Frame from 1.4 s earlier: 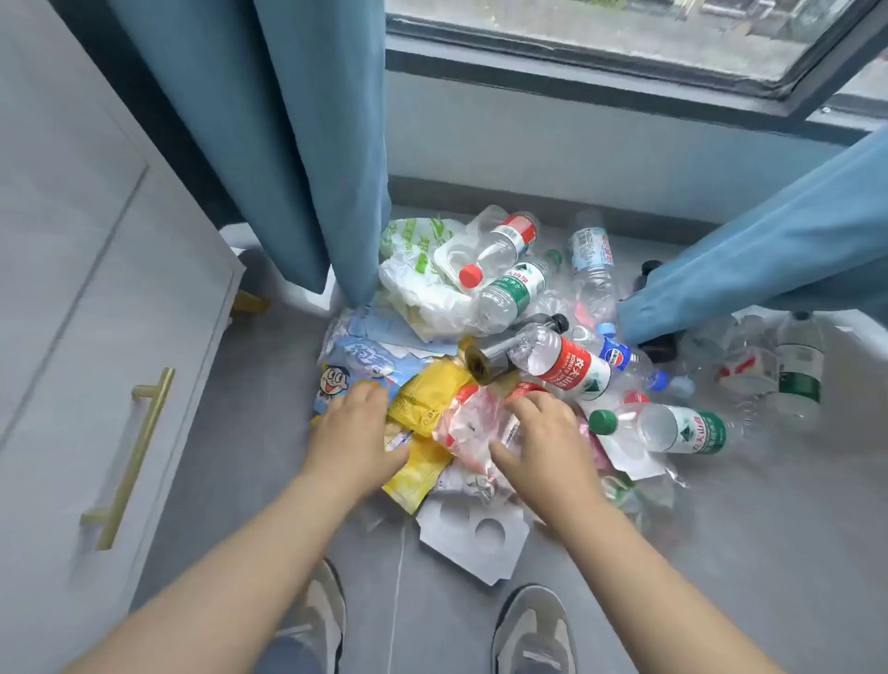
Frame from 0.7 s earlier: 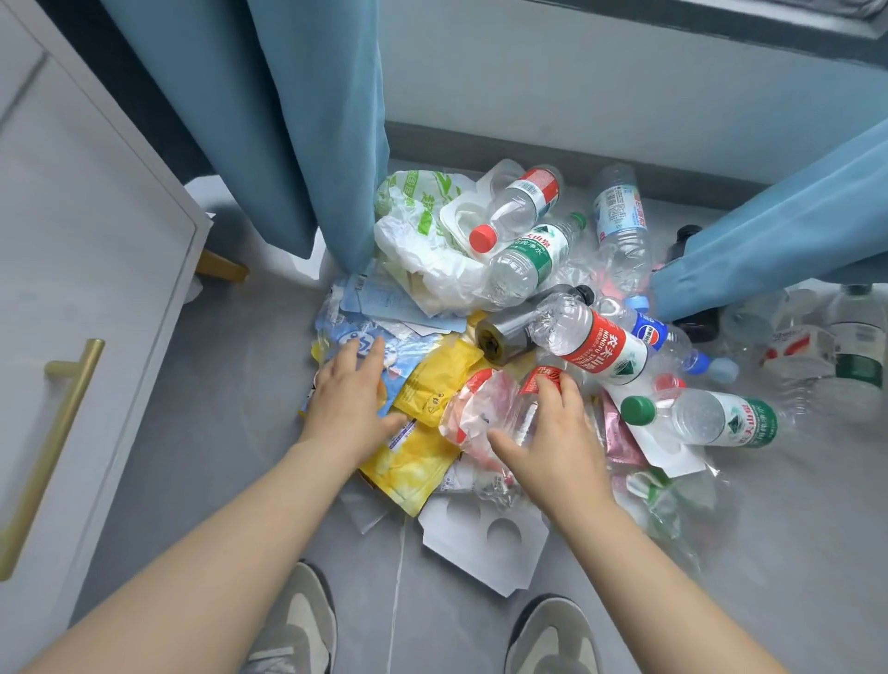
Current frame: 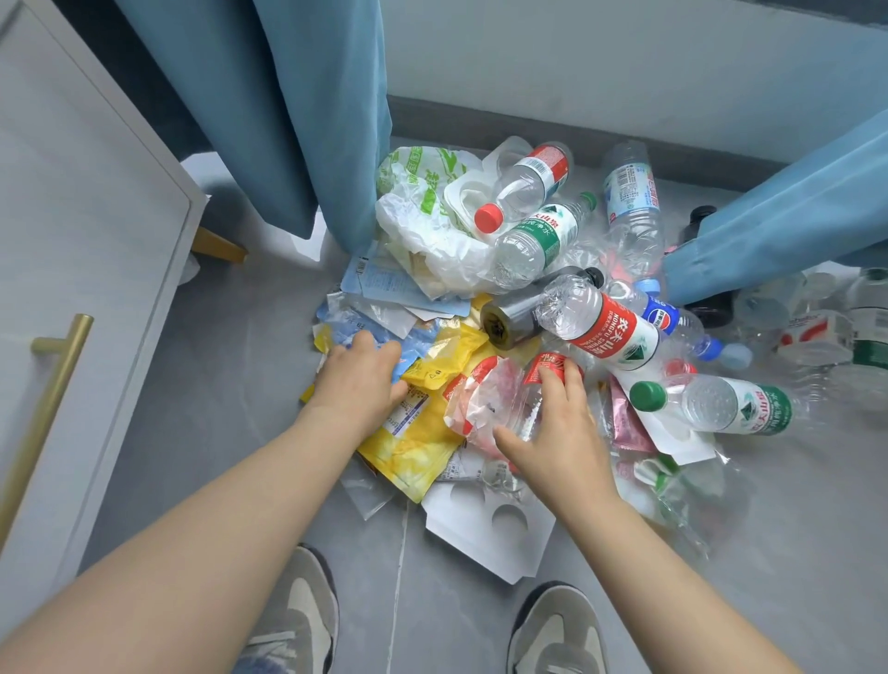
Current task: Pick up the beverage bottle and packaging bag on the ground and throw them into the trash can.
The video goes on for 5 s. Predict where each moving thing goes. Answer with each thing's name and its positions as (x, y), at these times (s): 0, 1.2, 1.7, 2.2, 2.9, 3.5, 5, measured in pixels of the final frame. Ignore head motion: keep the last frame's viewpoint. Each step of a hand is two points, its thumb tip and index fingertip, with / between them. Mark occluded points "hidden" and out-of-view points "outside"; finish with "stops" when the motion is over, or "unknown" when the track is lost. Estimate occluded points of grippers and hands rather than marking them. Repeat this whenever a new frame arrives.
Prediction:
cola bottle with red label and yellow cap: (533, 409) (560, 428) outside hidden hidden hidden hidden
yellow and blue packaging bags: (393, 356) (411, 383) hidden hidden hidden hidden hidden
left hand: (402, 375)/(386, 356) (409, 380)/(380, 401) unknown
right hand: (493, 423)/(541, 361) (546, 477)/(587, 356) unknown

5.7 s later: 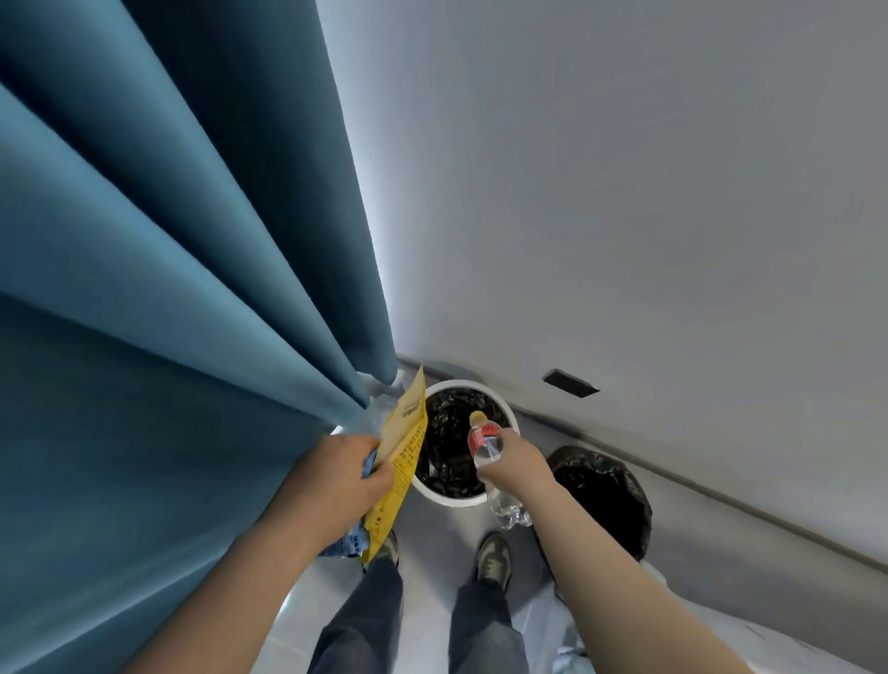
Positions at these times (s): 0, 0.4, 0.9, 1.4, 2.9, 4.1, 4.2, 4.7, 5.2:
cola bottle with red label and yellow cap: (494, 463) (448, 454) stops
yellow and blue packaging bags: (393, 466) (418, 471) (555, 507) (622, 561) (598, 508) stops
black trash can with black liner: (599, 503) (599, 503) (599, 503) (599, 503) (599, 503) (591, 521) (584, 520) (561, 521) (544, 513)
left hand: (383, 455)/(351, 468) (428, 458)/(400, 467) (618, 523)/(578, 521) (734, 543)/(709, 542) (611, 507)/(610, 500) (636, 493)/(649, 473) (629, 493)/(640, 476) (607, 478)/(604, 482) (588, 478)/(593, 484)
right hand: (481, 470)/(492, 439) (501, 463)/(508, 430) (634, 533)/(619, 468) (753, 591)/(770, 597) (651, 549)/(650, 541) (668, 528)/(668, 522) (661, 526)/(661, 521) (642, 506)/(641, 496) (595, 511)/(594, 506)

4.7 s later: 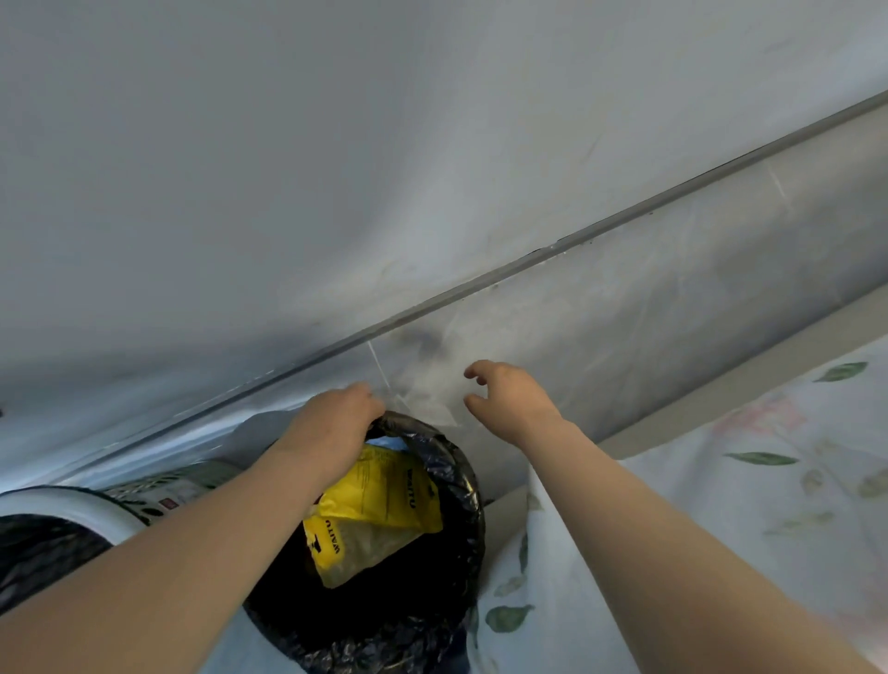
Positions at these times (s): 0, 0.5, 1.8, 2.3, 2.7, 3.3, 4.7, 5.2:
small clear plastic wrapper: (423, 399) (423, 399) (419, 437) (403, 465) (331, 557) (316, 558) stops
black trash can with black liner: (369, 545) (335, 555) (328, 579) (306, 597) (284, 615) (307, 588) outside outside
left hand: (372, 415)/(383, 416) (348, 441)/(372, 436) (388, 484)/(380, 421) (337, 487)/(333, 441) (245, 566)/(245, 512) (225, 622)/(226, 572) unknown
right hand: (469, 390)/(466, 367) (428, 450)/(433, 431) (453, 441)/(450, 446) (411, 485)/(418, 489) (307, 625)/(315, 639) (375, 538)/(387, 464) unknown

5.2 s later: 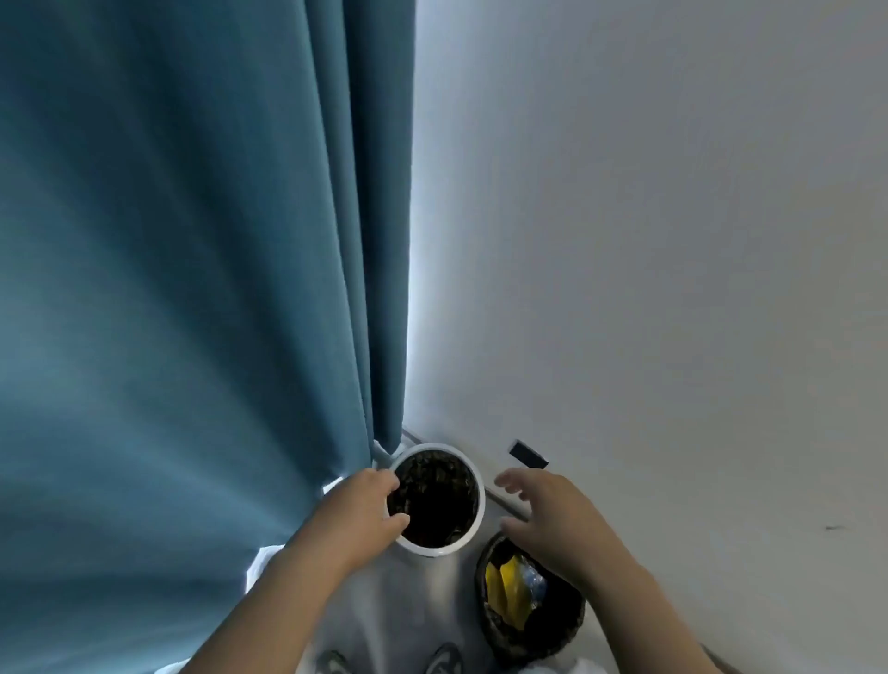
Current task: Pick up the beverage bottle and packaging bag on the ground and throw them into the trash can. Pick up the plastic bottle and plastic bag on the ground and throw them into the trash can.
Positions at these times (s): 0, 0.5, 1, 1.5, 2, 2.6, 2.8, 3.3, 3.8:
left hand: (410, 506)/(398, 488) (153, 535)/(145, 505) outside outside unknown
right hand: (502, 509)/(488, 468) (257, 474)/(229, 448) (77, 559)/(23, 559) outside unknown

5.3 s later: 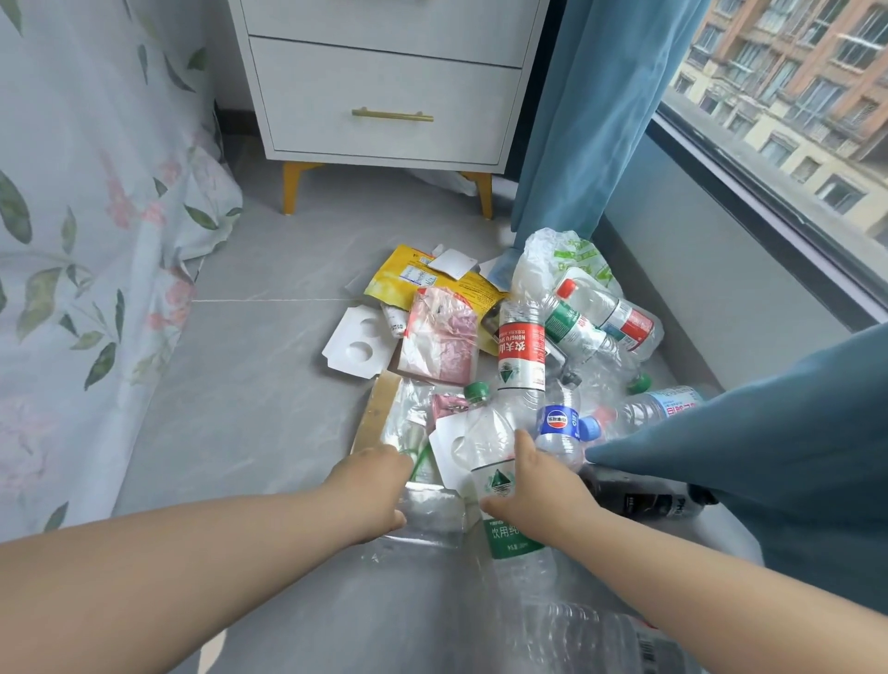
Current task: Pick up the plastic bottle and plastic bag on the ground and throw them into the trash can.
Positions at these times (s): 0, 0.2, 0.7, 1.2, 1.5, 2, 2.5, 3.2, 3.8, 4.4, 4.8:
water bottle with green cap and label: (502, 486) (500, 486) (528, 466) (526, 468) (526, 464) (530, 463) (542, 445) (551, 443) (559, 440) (567, 433) (611, 346)
bunch of clear plastic bags: (427, 493) (427, 491) (417, 460) (429, 481) (440, 483) (435, 494) (438, 473) (474, 439) (482, 446) (449, 399) (445, 318)
left hand: (398, 505)/(397, 474) (390, 492)/(382, 485) (401, 427)/(394, 423) (418, 470)/(395, 465) (436, 473)/(427, 466) (426, 501)/(417, 458) (429, 475)/(424, 452) (488, 455)/(459, 401) (483, 460)/(458, 415) (443, 409)/(412, 378) (443, 342)/(405, 328)
right hand: (480, 493)/(513, 443) (482, 490)/(511, 426) (501, 478)/(530, 446) (505, 484)/(534, 451) (510, 480)/(537, 454) (514, 480)/(538, 455) (518, 458)/(551, 423) (520, 452)/(556, 411) (523, 446)/(559, 422) (547, 448)/(576, 403) (580, 371)/(613, 310)

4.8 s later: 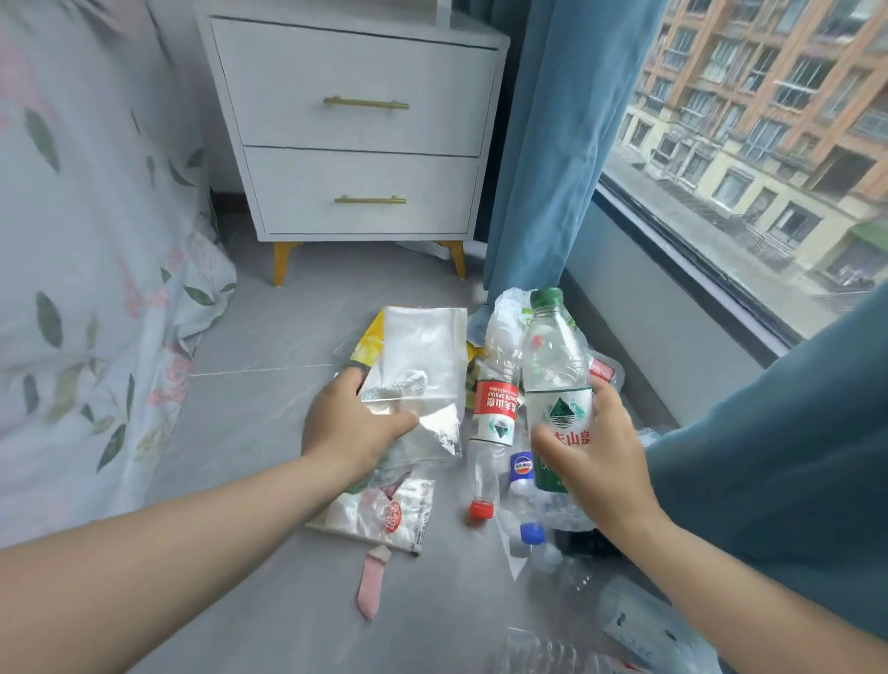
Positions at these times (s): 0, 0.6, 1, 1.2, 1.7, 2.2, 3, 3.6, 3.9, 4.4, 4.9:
water bottle with green cap and label: (559, 403) outside hidden hidden hidden hidden hidden hidden hidden hidden hidden
bunch of clear plastic bags: (416, 389) outside hidden hidden hidden hidden hidden hidden hidden hidden hidden
left hand: (417, 408)/(384, 398) outside unknown
right hand: (532, 429)/(555, 375) outside unknown

